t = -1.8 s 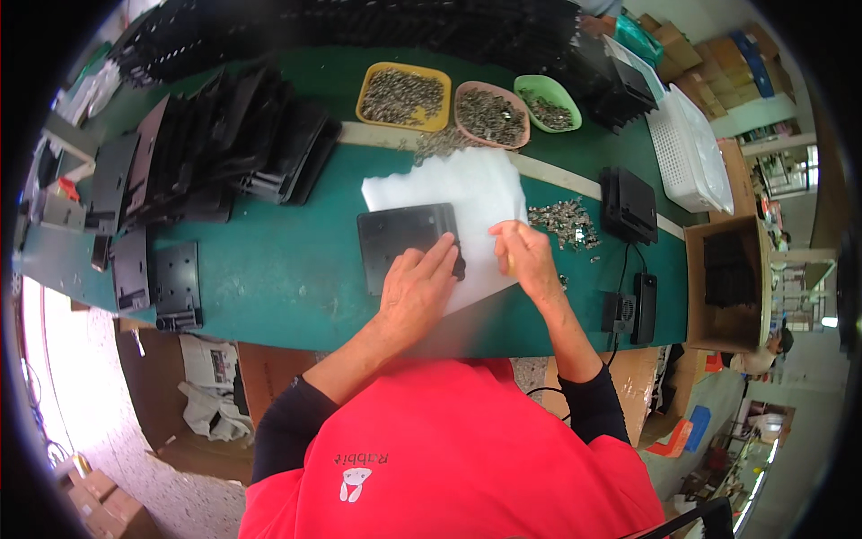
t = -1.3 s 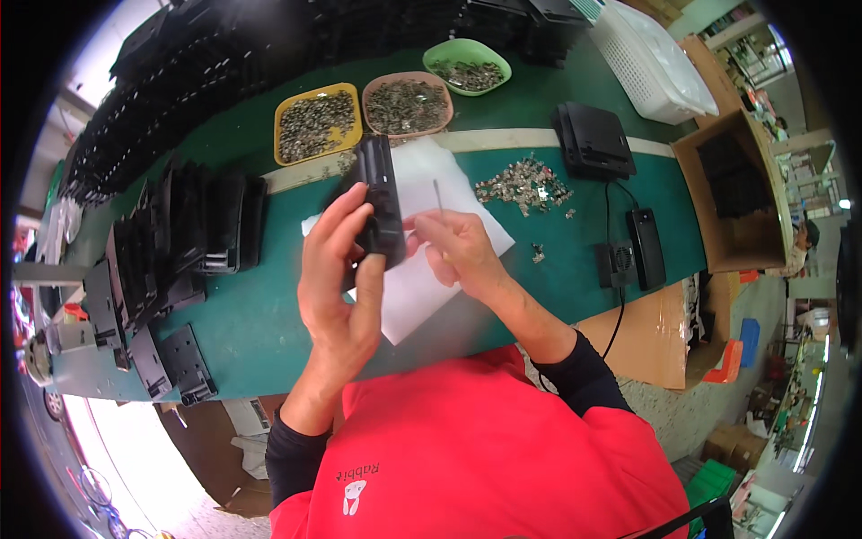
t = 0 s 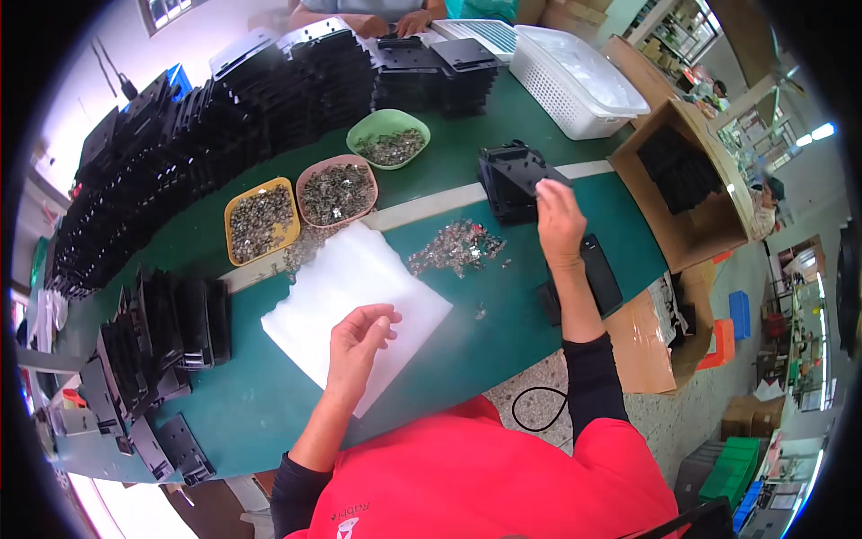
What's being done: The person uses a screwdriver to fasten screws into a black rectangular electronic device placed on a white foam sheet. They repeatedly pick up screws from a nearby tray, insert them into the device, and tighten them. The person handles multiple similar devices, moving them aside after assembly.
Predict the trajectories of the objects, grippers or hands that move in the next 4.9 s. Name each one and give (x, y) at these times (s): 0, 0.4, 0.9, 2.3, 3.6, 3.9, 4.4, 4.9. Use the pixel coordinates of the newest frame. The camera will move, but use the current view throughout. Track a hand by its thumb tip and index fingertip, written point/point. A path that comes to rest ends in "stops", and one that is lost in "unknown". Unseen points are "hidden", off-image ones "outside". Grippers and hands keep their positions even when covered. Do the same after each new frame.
black rectangular plastic device: hidden hidden hidden (327, 411) (387, 375) (380, 347) (391, 340) (390, 342)
small screwdriver with yellowish handle: hidden hidden hidden (431, 238) (418, 283) (432, 273) (425, 275) (414, 303)
small metal screw pin: hidden hidden hidden hidden (385, 289) (398, 274) (395, 288) hidden
left hand: (383, 320)/(390, 309) (382, 337)/(387, 327) (265, 340)/(261, 334) (292, 392)/(294, 379) (381, 358)/(367, 335) (342, 347)/(336, 328) (378, 332)/(362, 302) (377, 333)/(361, 302)
right hand: (541, 193)/(541, 185) (541, 198)/(539, 188) (538, 194)/(534, 183) (428, 245)/(429, 242) (389, 287)/(392, 287) (401, 275)/(403, 275) (399, 288)/(403, 286) (399, 296)/(395, 289)

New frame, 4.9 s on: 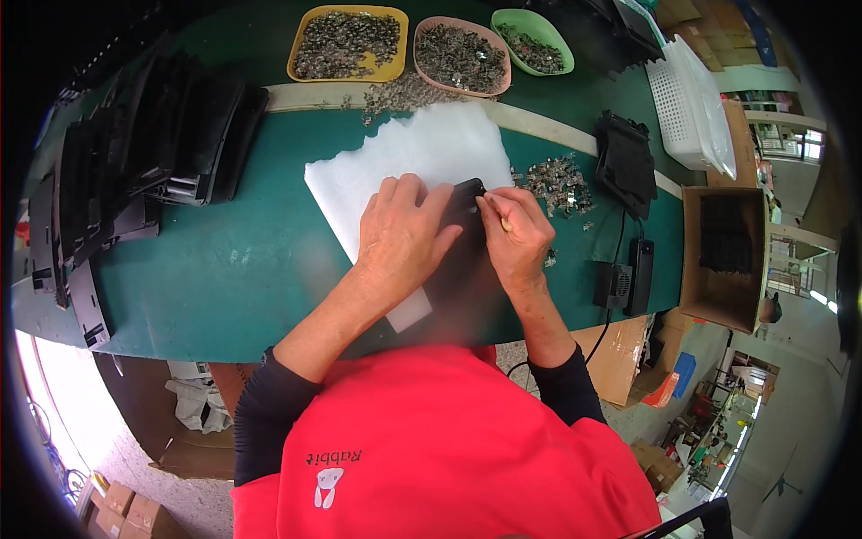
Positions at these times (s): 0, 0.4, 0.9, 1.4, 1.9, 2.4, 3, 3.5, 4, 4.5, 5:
black rectangular plastic device: (458, 249) (459, 248) (461, 248) (461, 248) (460, 248) (415, 253) (414, 251) (413, 249) (424, 250) (428, 245) (429, 244)
small screwdriver with yellowish handle: (502, 218) (505, 209) (496, 190) (494, 185) (499, 181) (445, 207) (430, 203) (424, 196) hidden hidden hidden
right hand: (486, 201)/(490, 194) (486, 201)/(492, 195) (487, 191)/(499, 194) (485, 190)/(496, 191) (473, 189)/(482, 183) (460, 227)/(447, 199) (454, 235)/(438, 194) (450, 229)/(435, 188) (445, 229)/(424, 194) (431, 234)/(430, 205) (422, 232)/(427, 203)

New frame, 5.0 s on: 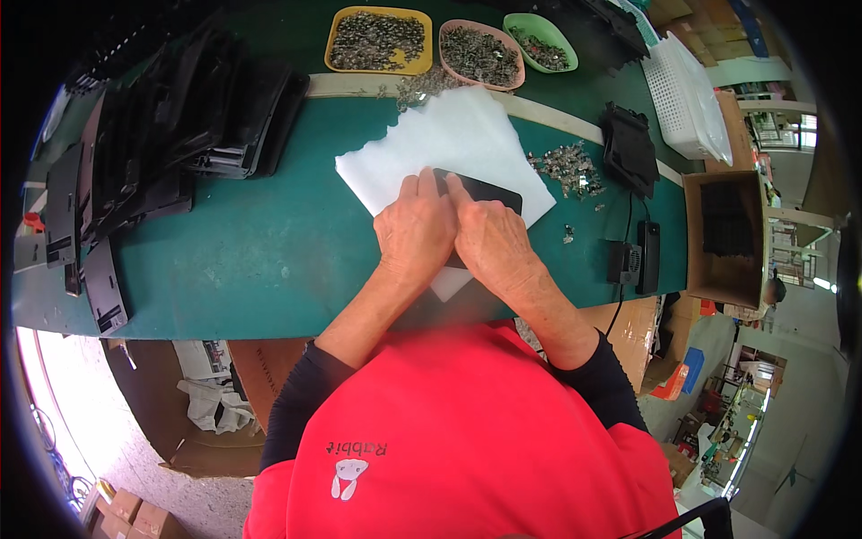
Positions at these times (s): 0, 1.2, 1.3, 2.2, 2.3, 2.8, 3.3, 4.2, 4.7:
black rectangular plastic device: (458, 222) (460, 227) (460, 226) (458, 223) (459, 225) (463, 223) (447, 238) (424, 251) (437, 240)
small screwdriver with yellowish handle: hidden hidden hidden hidden hidden hidden (490, 163) (493, 114) (495, 110)
left hand: (442, 203)/(426, 171) (441, 199)/(424, 170) (440, 199)/(423, 171) (443, 204)/(428, 173) (444, 205)/(429, 174) (439, 194)/(424, 177) (432, 172)/(431, 156) (368, 243)/(346, 227) (389, 216)/(382, 211)
right hand: (454, 209)/(455, 184) (473, 207)/(461, 179) (473, 207)/(461, 180) (463, 211)/(461, 184) (470, 208)/(461, 179) (471, 193)/(467, 189) (476, 166)/(470, 177) (476, 110)/(479, 103) (478, 103)/(480, 100)

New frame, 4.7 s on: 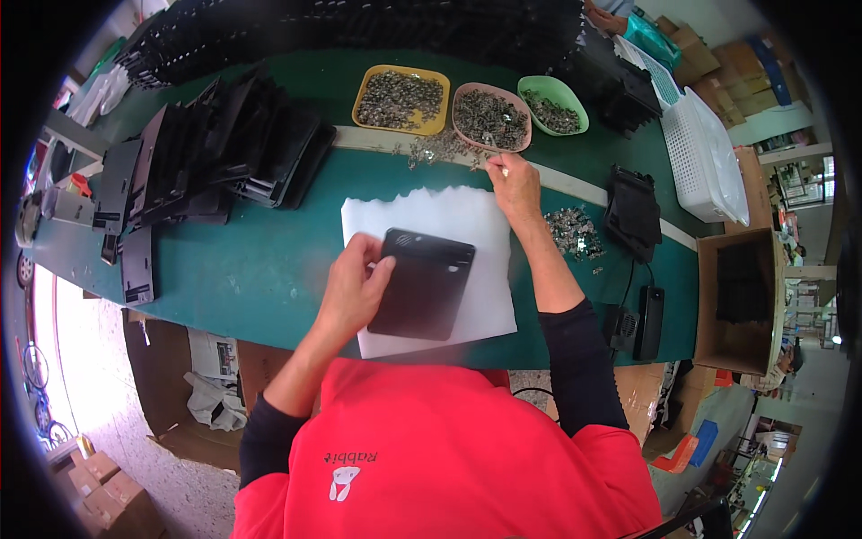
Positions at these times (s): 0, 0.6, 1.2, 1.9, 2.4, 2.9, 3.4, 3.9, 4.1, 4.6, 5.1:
black rectangular plastic device: (419, 284) (403, 297) (403, 297) (403, 297) (403, 297) (403, 297) (405, 293) (411, 290) stops
small screwdriver with yellowish handle: (504, 171) (481, 236) (484, 236) (482, 240) (478, 239) (478, 237) (475, 234) (444, 255) (440, 260) (436, 266) (471, 232)
left hand: (389, 260)/(384, 255) (450, 238)/(451, 234) (447, 242)/(443, 238) (447, 252)/(444, 247) (433, 234)/(441, 240) (434, 229)/(443, 235) (426, 249)/(416, 231) (418, 251)/(413, 230) (417, 249)/(414, 228) (390, 248)/(406, 231) (404, 242)/(412, 225)
right hand: (488, 164)/(491, 161) (456, 236)/(450, 235) (454, 239)/(449, 242) (454, 245)/(452, 251) (445, 240)/(442, 239) (448, 236)/(445, 238) (447, 250)/(451, 250) (458, 264)/(459, 255) (465, 266)/(461, 260) (457, 266)/(457, 264) (464, 252)/(469, 249)

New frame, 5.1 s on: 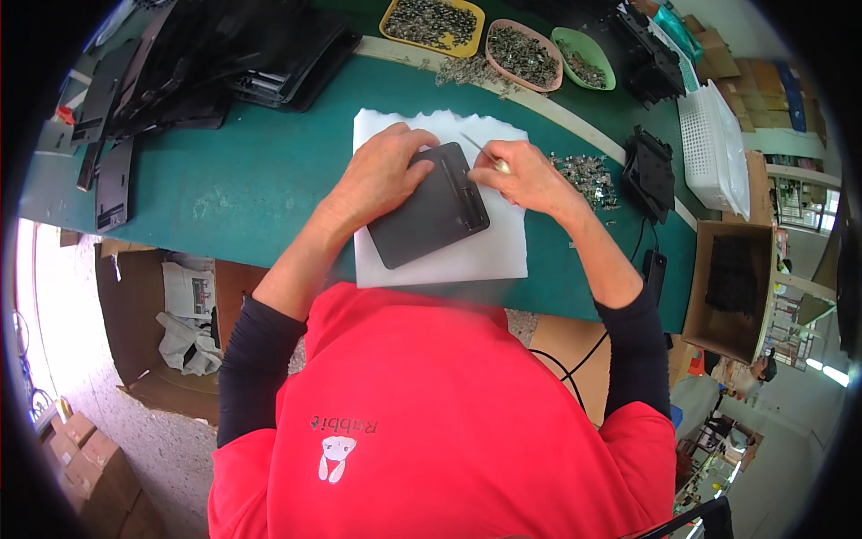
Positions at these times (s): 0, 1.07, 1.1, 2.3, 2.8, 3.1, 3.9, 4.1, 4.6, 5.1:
small screwdriver with yellowish handle: (494, 159) (475, 201) (474, 201) (487, 208) (484, 214) (486, 208) (474, 154) (472, 153) (466, 144) (425, 152)
left hand: (422, 159)/(431, 143) (435, 170)/(431, 144) (435, 170)/(431, 145) (412, 57)/(411, 59) (427, 63)/(432, 58) (434, 50)/(434, 47) (441, 151)/(444, 158) (440, 154)/(442, 162) (436, 155)/(433, 153) (411, 184)/(402, 160)
right hand: (484, 178)/(489, 176) (488, 227)/(474, 188) (487, 227)/(474, 187) (467, 208)/(470, 202) (469, 209)/(471, 206) (472, 207)/(474, 207) (459, 151)/(458, 152) (458, 153)/(459, 156) (451, 158)/(453, 166) (456, 162)/(449, 157)

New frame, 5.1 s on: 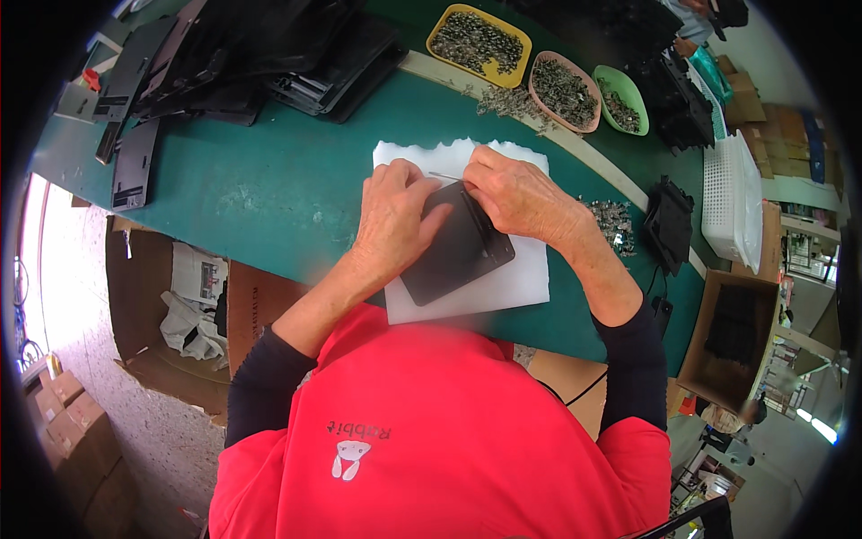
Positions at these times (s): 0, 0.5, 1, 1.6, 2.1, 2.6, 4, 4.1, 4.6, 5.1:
black rectangular plastic device: (450, 245) (450, 245) (449, 243) (452, 245) (446, 244) (444, 249) (437, 250) (438, 247) (504, 226) (440, 196)
small screwdriver with yellowish handle: (459, 181) (447, 201) (461, 191) (465, 161) (482, 203) (473, 207) hidden hidden (566, 215) (473, 244)
left hand: (441, 211)/(435, 186) (427, 220)/(419, 196) (429, 219)/(421, 197) (428, 219)/(419, 197) (457, 209)/(446, 186) (453, 196)/(434, 193) (437, 193)/(442, 189) (442, 191)/(445, 187) (494, 235)/(514, 224) (439, 247)/(448, 226)
right hand: (488, 195)/(483, 189) (481, 200)/(477, 196) (490, 198)/(483, 196) (472, 188)/(476, 182) (504, 236)/(490, 203) (492, 239)/(476, 208) (476, 242)/(470, 213) (470, 239)/(465, 224) (568, 231)/(562, 207) (482, 256)/(489, 263)

